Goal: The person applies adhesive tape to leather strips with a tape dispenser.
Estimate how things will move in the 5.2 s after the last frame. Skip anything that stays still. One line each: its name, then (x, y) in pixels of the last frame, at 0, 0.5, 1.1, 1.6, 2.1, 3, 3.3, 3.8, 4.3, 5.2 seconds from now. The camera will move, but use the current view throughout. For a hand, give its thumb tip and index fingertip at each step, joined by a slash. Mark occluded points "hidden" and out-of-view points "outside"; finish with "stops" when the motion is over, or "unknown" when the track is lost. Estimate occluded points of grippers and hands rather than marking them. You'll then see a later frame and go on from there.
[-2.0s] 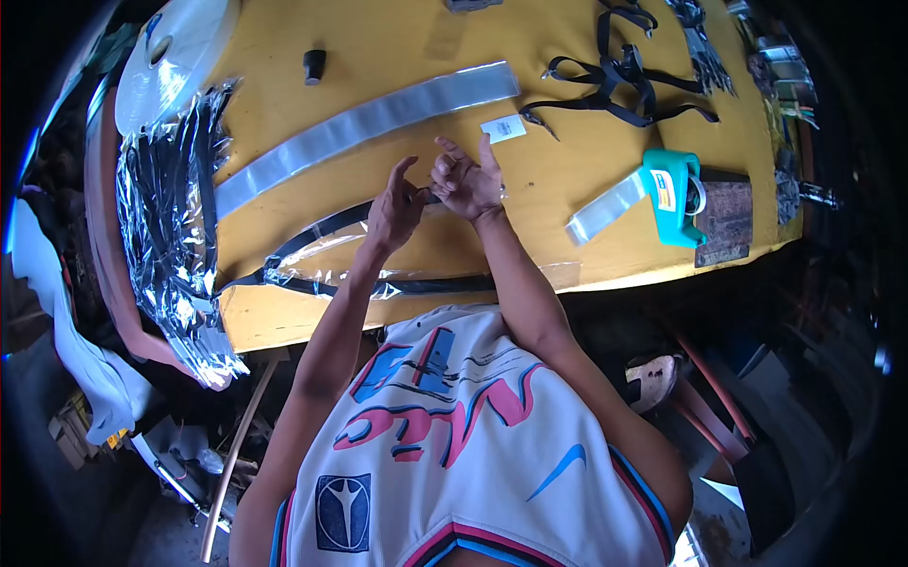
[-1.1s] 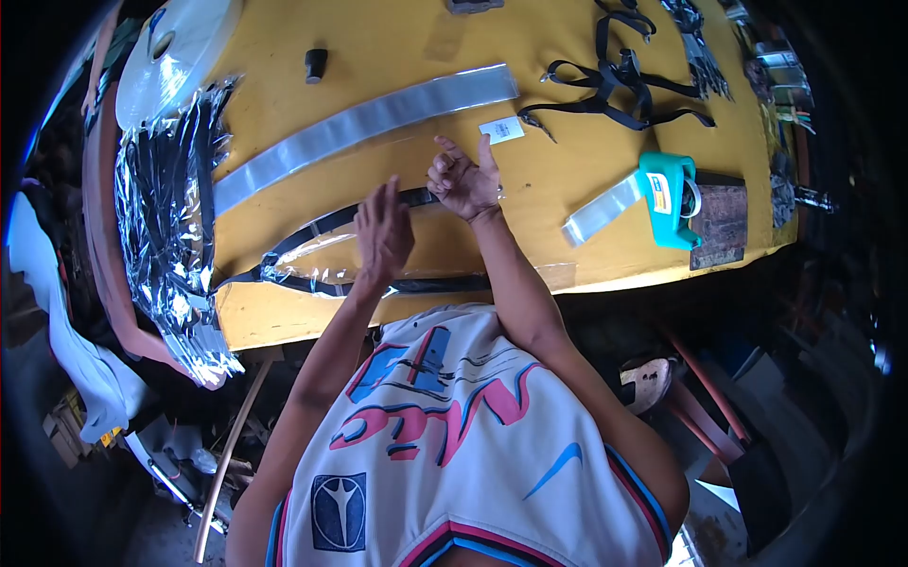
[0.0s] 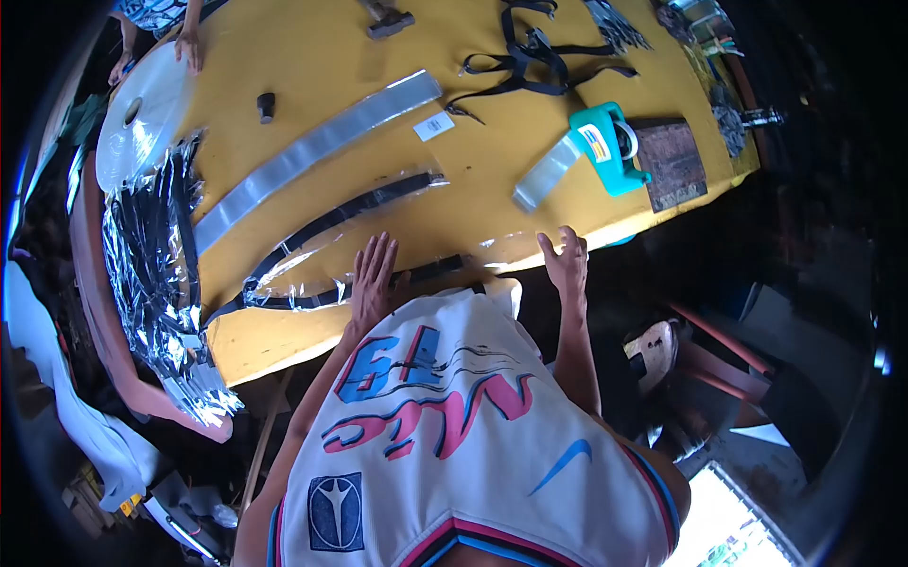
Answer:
black Y-shaped leather strap in clear plastic sleeves: (309, 301) (323, 297) (323, 297) (328, 297) (332, 294) (340, 290) (336, 294) (332, 292) (336, 290) (340, 293)
left hand: (406, 275)/(393, 240) (426, 298)/(424, 257) unknown
right hand: (541, 236)/(563, 231) (524, 247)/(547, 243) (541, 249)/(541, 243) (536, 247)/(540, 241) (524, 244)/(531, 237) (527, 250)/(521, 242) (527, 250)/(521, 240) (526, 248)/(520, 234) (507, 251)/(506, 236) (527, 248)/(522, 239)

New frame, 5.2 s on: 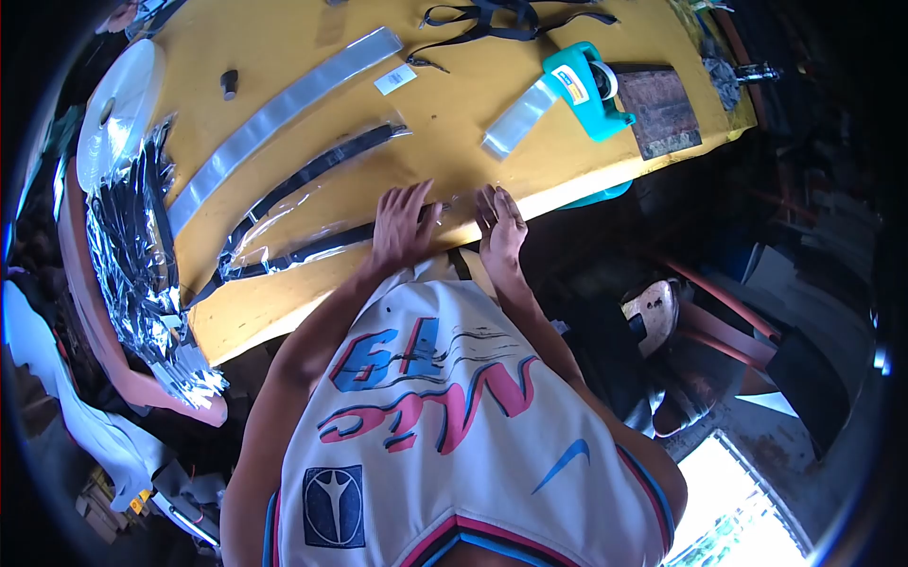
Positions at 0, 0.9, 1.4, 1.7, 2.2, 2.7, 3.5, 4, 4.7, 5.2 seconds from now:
left hand: (440, 214)/(431, 183) (419, 205)/(415, 202) (424, 191)/(416, 184) (435, 195)/(429, 184) (419, 202)/(416, 186) (401, 242)/(400, 206) (420, 245)/(411, 205) (444, 243)/(442, 205) (445, 244)/(442, 204) unknown
right hand: (501, 196)/(496, 188) (507, 201)/(497, 192) (512, 198)/(503, 187) (515, 191)/(508, 180) (474, 197)/(488, 190) (421, 241)/(424, 201) (455, 220)/(475, 184) (517, 194)/(533, 198) (473, 201)/(483, 191) (482, 195)/(497, 189)

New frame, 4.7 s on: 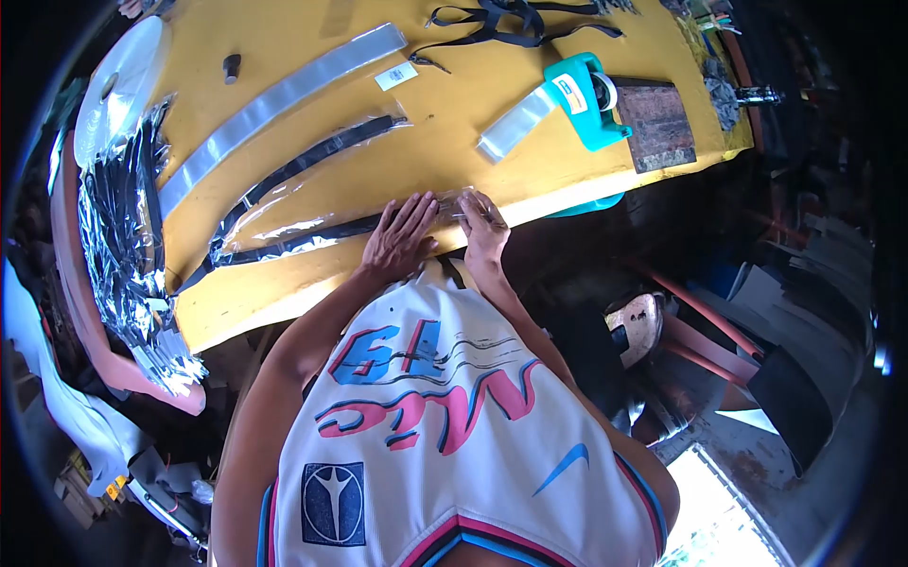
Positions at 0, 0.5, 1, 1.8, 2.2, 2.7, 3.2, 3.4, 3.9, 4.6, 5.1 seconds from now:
black Y-shaped leather strap in clear plastic sleeves: (295, 242) (294, 244) (295, 244) (296, 243) (295, 244) (326, 239) (313, 241) (312, 239) (301, 238) (296, 242) (295, 246)
right hand: (465, 203)/(474, 193) (473, 197)/(489, 192) (472, 197)/(477, 185) (413, 235)/(402, 205) (518, 195)/(544, 188) (457, 222)/(475, 190) (493, 200)/(534, 194) (492, 199)/(521, 197) (505, 194)/(503, 194) (421, 228)/(427, 198) (406, 247)/(422, 200)

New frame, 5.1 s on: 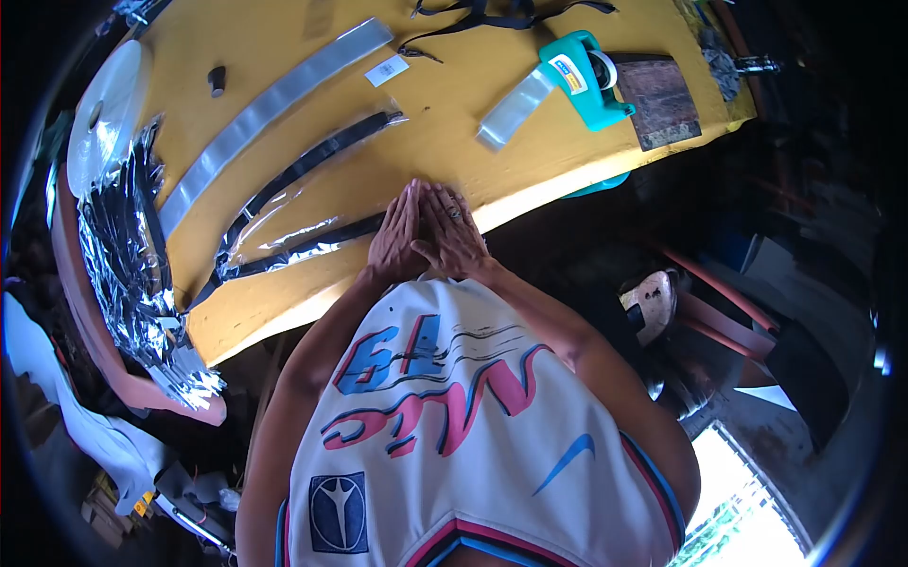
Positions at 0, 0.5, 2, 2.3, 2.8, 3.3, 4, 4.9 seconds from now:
left hand: (434, 237)/(418, 188) (397, 258)/(380, 211) (379, 248)/(395, 216) (387, 247)/(398, 215) (387, 244)/(397, 214) stops

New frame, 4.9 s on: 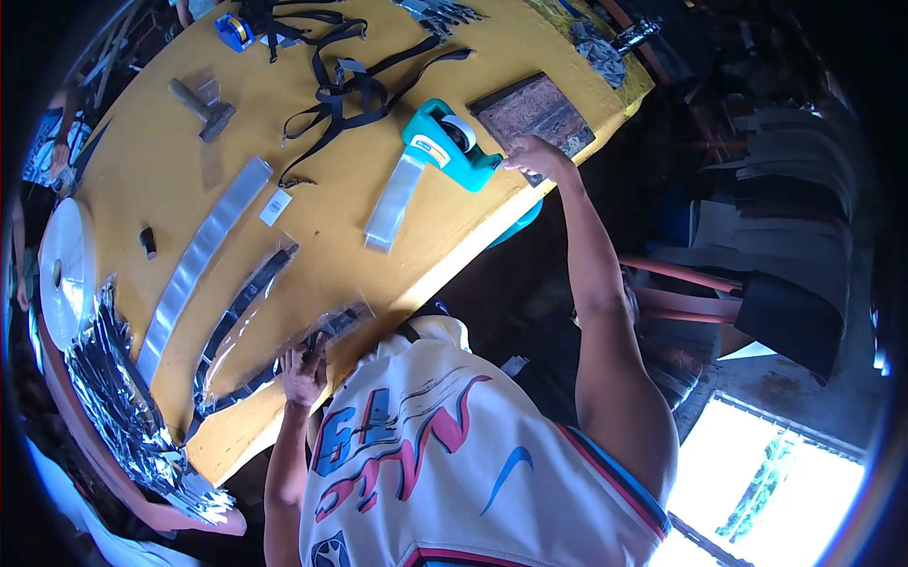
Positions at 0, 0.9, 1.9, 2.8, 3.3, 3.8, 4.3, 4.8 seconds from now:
small piece of clear adhesive tape: (498, 157) (501, 161) (305, 300) (289, 302) (278, 323) (290, 320) (301, 316) hidden
left hand: (320, 355)/(322, 337) (321, 353)/(323, 336) (323, 359)/(322, 337) (292, 321)/(272, 301) (296, 343)/(275, 320) (307, 339)/(287, 315) (316, 335)/(296, 310) (318, 336)/(289, 312)
right hand: (500, 166)/(505, 155) (497, 163)/(513, 146) (316, 298)/(302, 295) (315, 293)/(299, 290) (327, 278)/(310, 299) (343, 265)/(320, 298) stops

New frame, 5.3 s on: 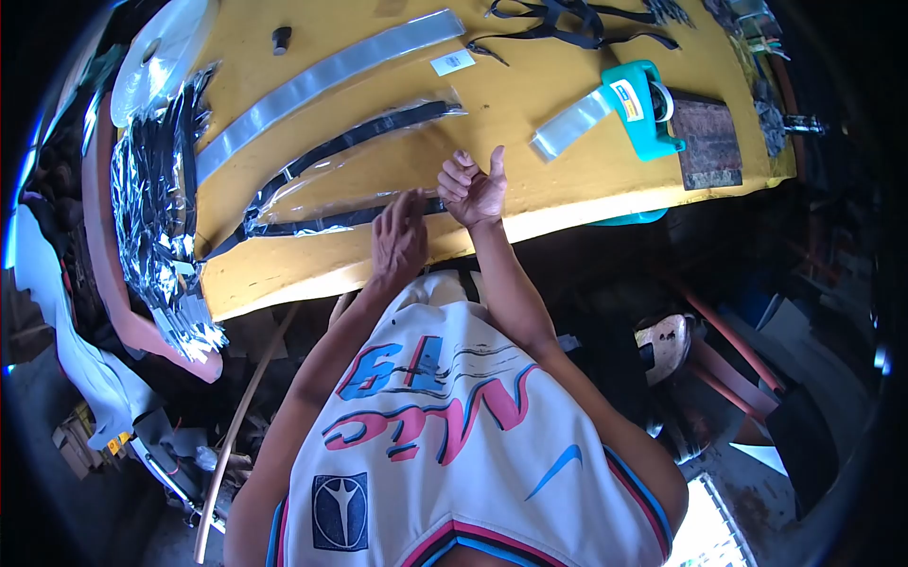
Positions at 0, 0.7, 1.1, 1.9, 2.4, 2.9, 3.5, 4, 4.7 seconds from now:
black Y-shaped leather strap in clear plastic sleeves: (324, 223) (324, 223) (324, 223) (274, 223) (31, 369) (302, 236) (318, 247) (321, 245) (325, 240)
left hand: (423, 226)/(415, 191) (450, 240)/(434, 199) (373, 224)/(351, 207) (183, 215)/(171, 207) unknown
right hand: (506, 146)/(466, 160) (503, 146)/(460, 158) (488, 136)/(444, 151) (180, 204)/(181, 174) (326, 107)/(323, 87) (447, 156)/(448, 136) (470, 161)/(460, 152) (531, 154)/(530, 127) (514, 149)/(516, 147)

